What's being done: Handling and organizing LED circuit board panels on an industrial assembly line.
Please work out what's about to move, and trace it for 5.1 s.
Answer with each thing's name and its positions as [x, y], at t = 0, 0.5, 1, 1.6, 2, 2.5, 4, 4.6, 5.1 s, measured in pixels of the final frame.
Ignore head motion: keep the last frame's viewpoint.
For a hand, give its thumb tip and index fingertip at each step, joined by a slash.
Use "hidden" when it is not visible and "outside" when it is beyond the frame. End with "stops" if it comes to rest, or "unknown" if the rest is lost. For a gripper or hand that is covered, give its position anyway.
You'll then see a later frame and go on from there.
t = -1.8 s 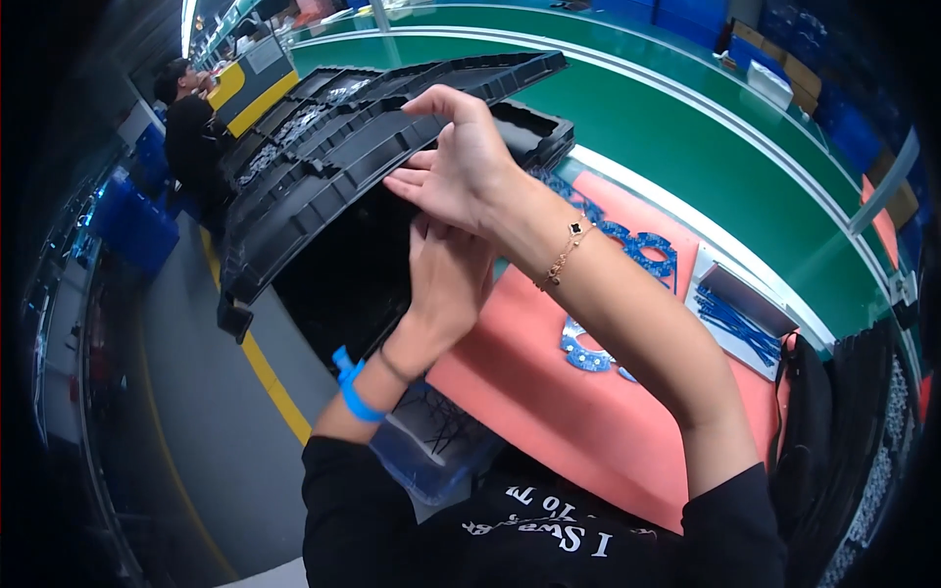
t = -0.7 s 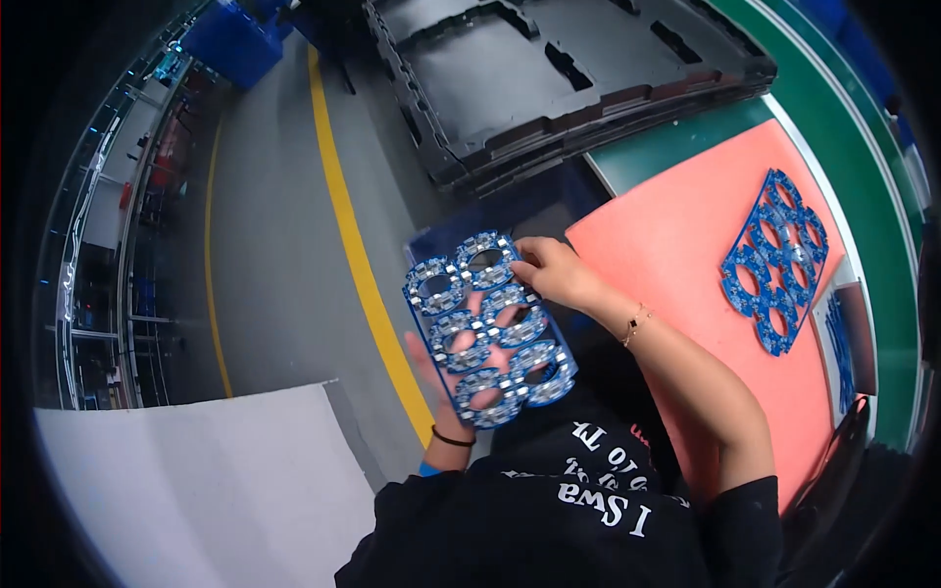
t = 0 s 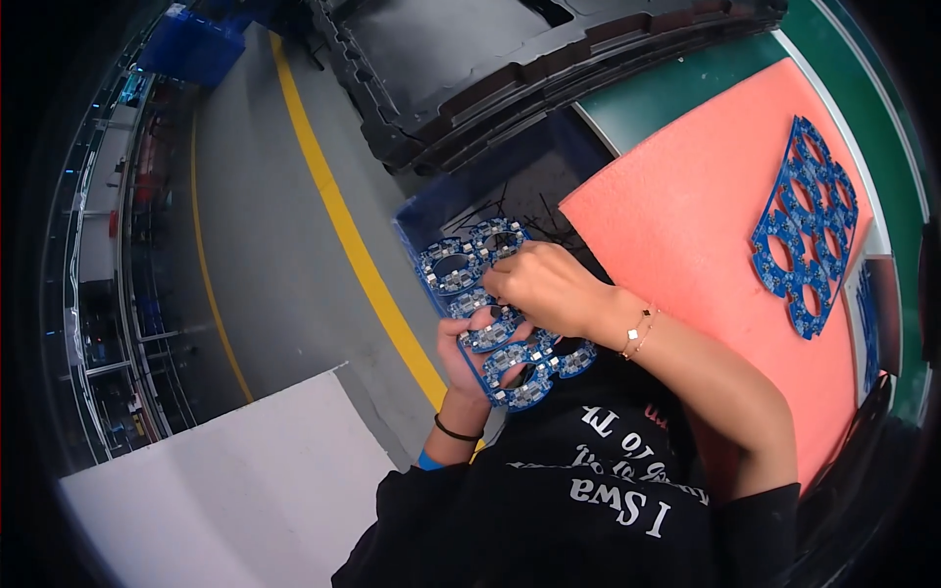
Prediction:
blue six-ring circuit board panel: [503, 313] [517, 306] [534, 315] [547, 333] [553, 338] [553, 331] [515, 333] stops
left hand: [459, 313]/[502, 303] [454, 289]/[513, 275] [475, 297]/[550, 289] [504, 333]/[532, 336] [519, 328]/[553, 328] [511, 322]/[529, 335] [466, 328]/[496, 286] [471, 327]/[503, 288] [477, 326]/[506, 289]
right hand: [515, 303]/[512, 291] [506, 295]/[503, 289] [511, 264]/[502, 262] [517, 258]/[511, 253] [503, 268]/[501, 264] [506, 274]/[503, 273] [500, 268]/[495, 257] [508, 266]/[506, 258] [516, 264]/[508, 242]

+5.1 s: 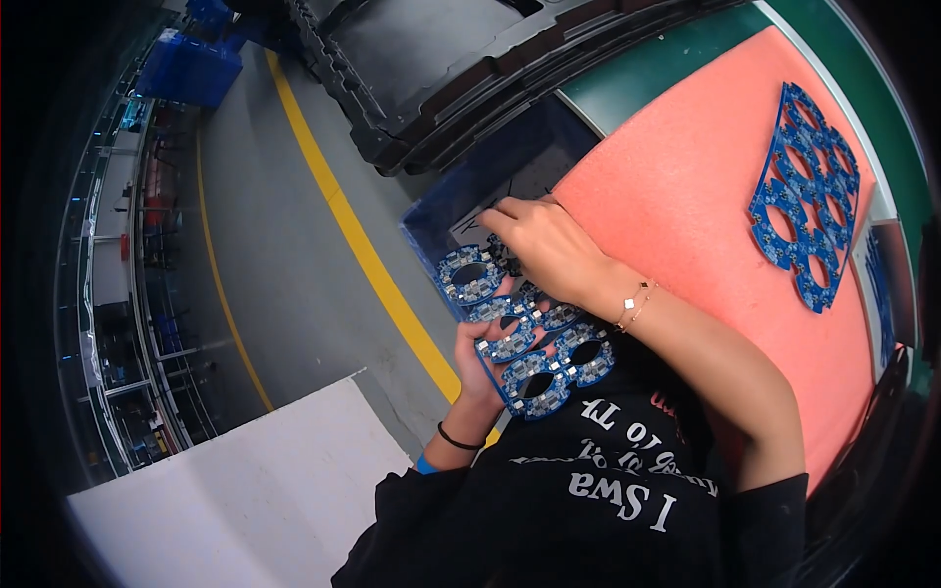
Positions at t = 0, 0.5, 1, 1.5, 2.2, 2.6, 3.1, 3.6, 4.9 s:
blue six-ring circuit board panel: [522, 320] [511, 316] [518, 325] [516, 324] [509, 327] [504, 329] [503, 326] [498, 299] [505, 271]
left hand: [481, 321]/[510, 284] [462, 325]/[489, 281] [471, 334]/[499, 292] [464, 333]/[495, 292] [455, 339]/[487, 297] [448, 342]/[481, 294] [440, 330]/[482, 292] [425, 294]/[503, 281] [453, 257]/[491, 243]
right hand: [516, 258]/[505, 236] [519, 251]/[503, 235] [525, 259]/[518, 253] [531, 261]/[515, 255] [517, 233]/[502, 223] [517, 244]/[514, 238] [525, 235]/[516, 231] [501, 310]/[499, 296] [492, 277]/[488, 270]

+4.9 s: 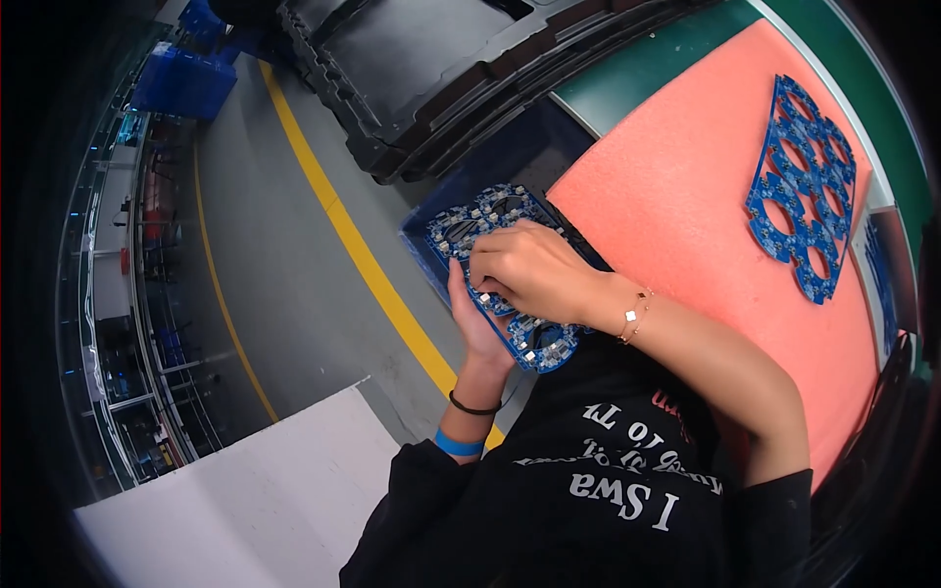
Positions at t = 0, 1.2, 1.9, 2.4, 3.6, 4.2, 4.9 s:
blue six-ring circuit board panel: [506, 275] [487, 273] [467, 272] [481, 267] [466, 274] [472, 271] [452, 275]
left hand: [453, 263]/[490, 247] [434, 264]/[482, 246] [410, 268]/[453, 238] [421, 260]/[466, 230] [407, 272]/[454, 240] [405, 267]/[455, 235] [385, 276]/[432, 242]
right hand: [492, 282]/[488, 275] [498, 281]/[486, 273] [495, 309]/[488, 297] [496, 314]/[490, 307] [518, 296]/[512, 291] [509, 286]/[504, 284] [503, 271]/[496, 266]

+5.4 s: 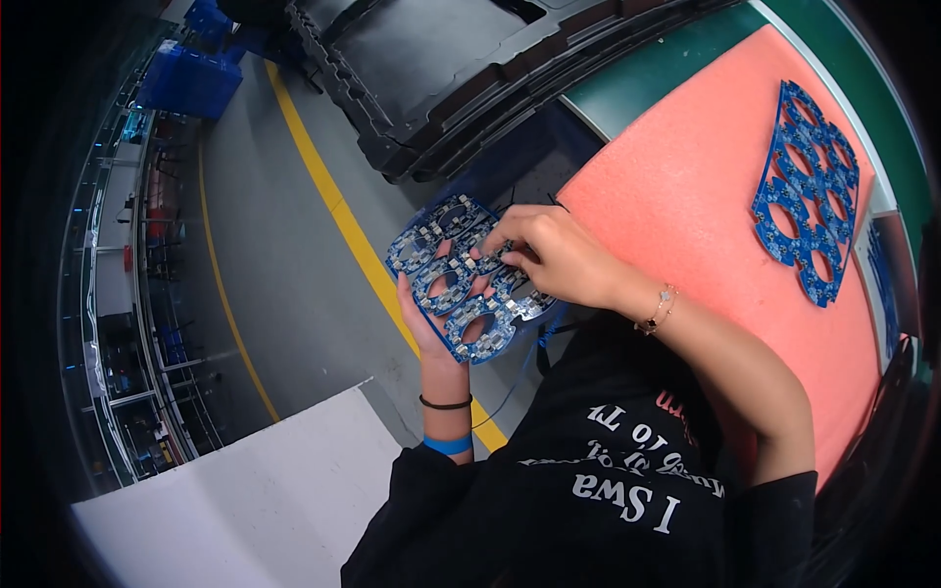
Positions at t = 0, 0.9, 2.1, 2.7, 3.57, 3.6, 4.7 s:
blue six-ring circuit board panel: [469, 276] [453, 283] [454, 279] [453, 277] [473, 284] [476, 286] [491, 293]
left hand: [400, 272]/[450, 241] [392, 282]/[438, 249] [392, 277]/[439, 245] [388, 275]/[439, 240] [401, 278]/[455, 242] [403, 277]/[457, 243] [414, 280]/[471, 248]
right hand: [514, 268]/[507, 262] [528, 275]/[519, 271] [502, 294]/[495, 281] [513, 301]/[508, 300] [519, 262]/[510, 263] [519, 261]/[510, 261] [523, 248]/[515, 246]

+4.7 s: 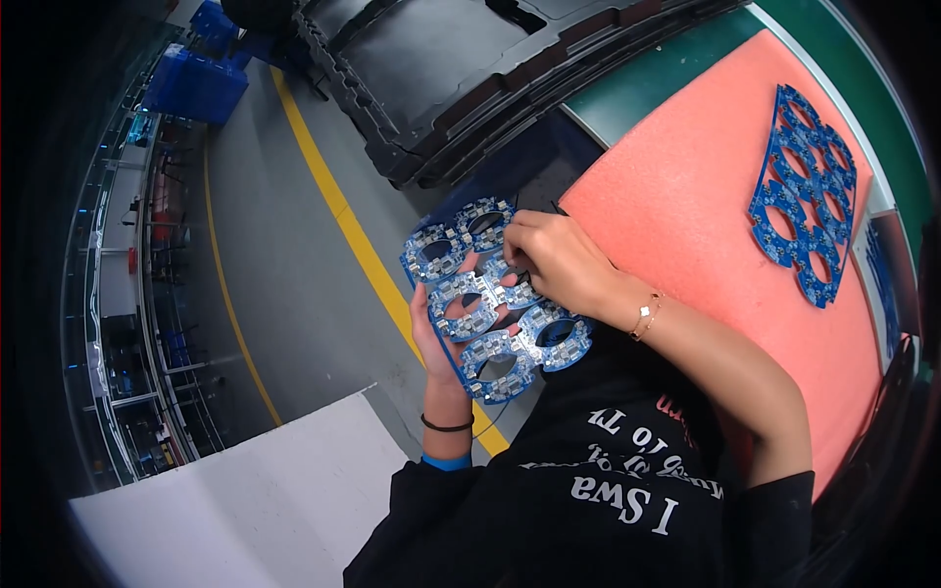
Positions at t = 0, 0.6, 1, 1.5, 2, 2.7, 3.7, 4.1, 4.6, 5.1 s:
blue six-ring circuit board panel: [494, 298] [475, 300] [476, 302] [492, 313] [468, 307] [311, 332] hidden hidden hidden hidden
left hand: [418, 285]/[474, 254] [400, 291]/[452, 259] [403, 291]/[457, 259] [415, 294]/[481, 269] [390, 306]/[457, 271] [283, 375]/[277, 322] [878, 199]/[878, 185] [870, 180]/[867, 175] [871, 249]/[881, 243] [891, 187]/[890, 154]
right hand: [524, 254]/[517, 251] [525, 258]/[519, 255] [525, 253]/[519, 247] [515, 238]/[495, 219] [522, 225]/[504, 199] [505, 278]/[496, 265] unknown

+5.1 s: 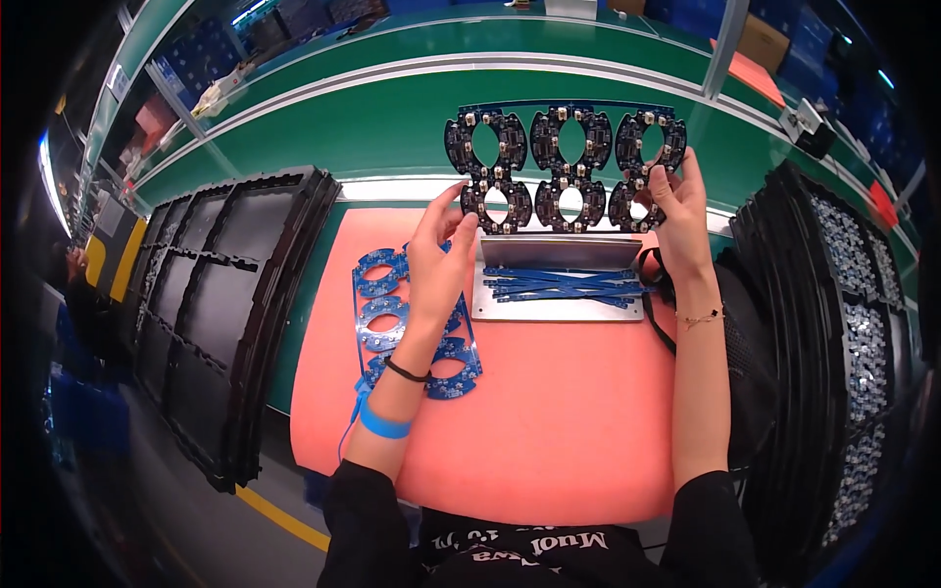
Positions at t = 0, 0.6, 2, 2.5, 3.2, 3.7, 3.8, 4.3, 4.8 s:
blue six-ring circuit board panel: [569, 168] [570, 180] [579, 139] [572, 120] [608, 91] [549, 96] [512, 107] [486, 112] [476, 128]
thin blue circuit board edge strip: hidden hidden [571, 210] [571, 208] [570, 263] hidden hidden hidden hidden
left hand: [473, 219]/[461, 189] [474, 209]/[473, 200] [488, 185]/[471, 158] [494, 200]/[455, 153] [516, 247]/[517, 234] [555, 227]/[532, 180] [527, 207]/[513, 175] [469, 207]/[468, 173] [455, 213]/[453, 192]
right hand: [654, 163]/[652, 150] [650, 183]/[645, 165] [664, 144]/[652, 134] [680, 129]/[669, 110] [722, 133]/[712, 111] [671, 138]/[665, 124] [636, 148]/[638, 131] [589, 183]/[604, 135] [562, 202]/[576, 152]

